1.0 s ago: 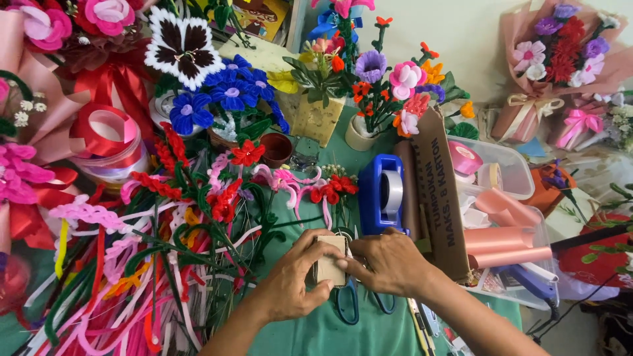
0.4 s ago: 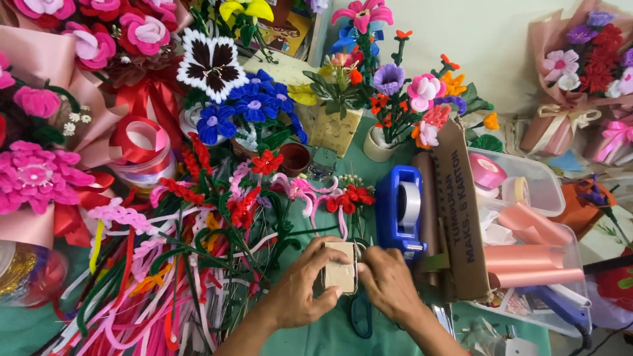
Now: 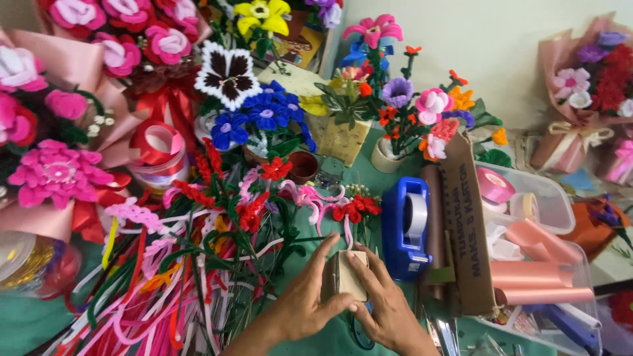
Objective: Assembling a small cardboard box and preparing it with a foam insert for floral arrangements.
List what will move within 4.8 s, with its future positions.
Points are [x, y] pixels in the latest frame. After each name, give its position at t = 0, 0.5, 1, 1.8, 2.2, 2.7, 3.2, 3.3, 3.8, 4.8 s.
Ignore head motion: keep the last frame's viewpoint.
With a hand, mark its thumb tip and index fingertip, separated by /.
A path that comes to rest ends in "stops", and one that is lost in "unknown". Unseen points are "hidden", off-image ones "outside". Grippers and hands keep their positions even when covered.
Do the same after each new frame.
small cardboard box: [350, 275] [337, 274] [344, 273] [346, 278] [339, 266] [342, 265] [342, 269] [343, 269] [342, 270] [342, 264]
right hand: [352, 302]/[347, 251] [350, 293]/[350, 249] [351, 293]/[353, 250] [355, 289]/[357, 247] [361, 284]/[357, 254] [378, 292]/[377, 266] [419, 244]/[425, 248] [417, 243]/[422, 246] [422, 250]/[424, 266] [411, 267]/[412, 282]

